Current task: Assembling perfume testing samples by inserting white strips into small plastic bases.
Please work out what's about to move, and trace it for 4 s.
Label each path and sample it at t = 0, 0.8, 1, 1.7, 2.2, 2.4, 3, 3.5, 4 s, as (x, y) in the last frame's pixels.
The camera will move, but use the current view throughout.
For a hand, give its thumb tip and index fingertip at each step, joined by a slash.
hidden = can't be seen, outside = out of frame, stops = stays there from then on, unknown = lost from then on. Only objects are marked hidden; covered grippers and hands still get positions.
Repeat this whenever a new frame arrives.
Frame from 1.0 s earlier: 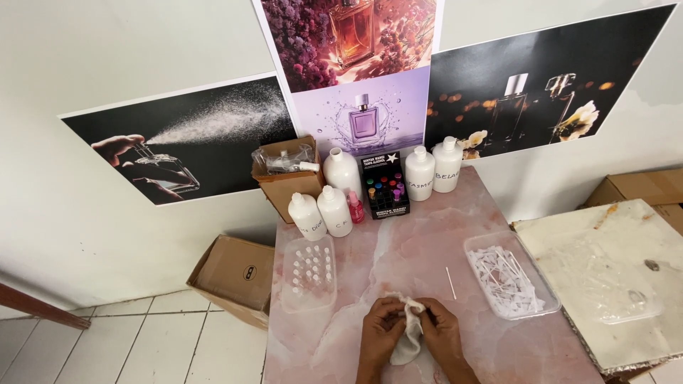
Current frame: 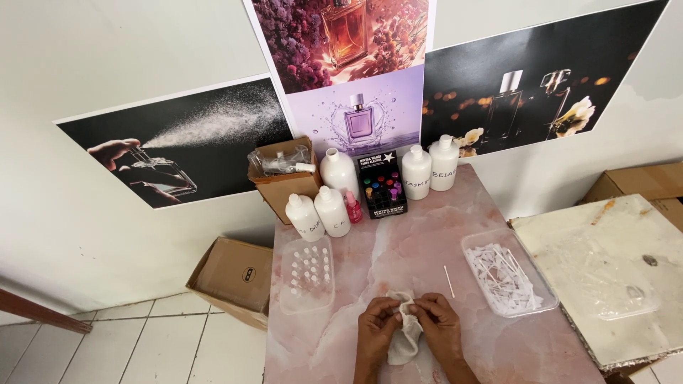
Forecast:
left hand: (403, 315)/(401, 303) (402, 310)/(399, 301) (388, 299)/(401, 308) (385, 298)/(398, 310) (405, 318)/(405, 310) (404, 318)/(404, 317) (403, 311)/(401, 302) stops

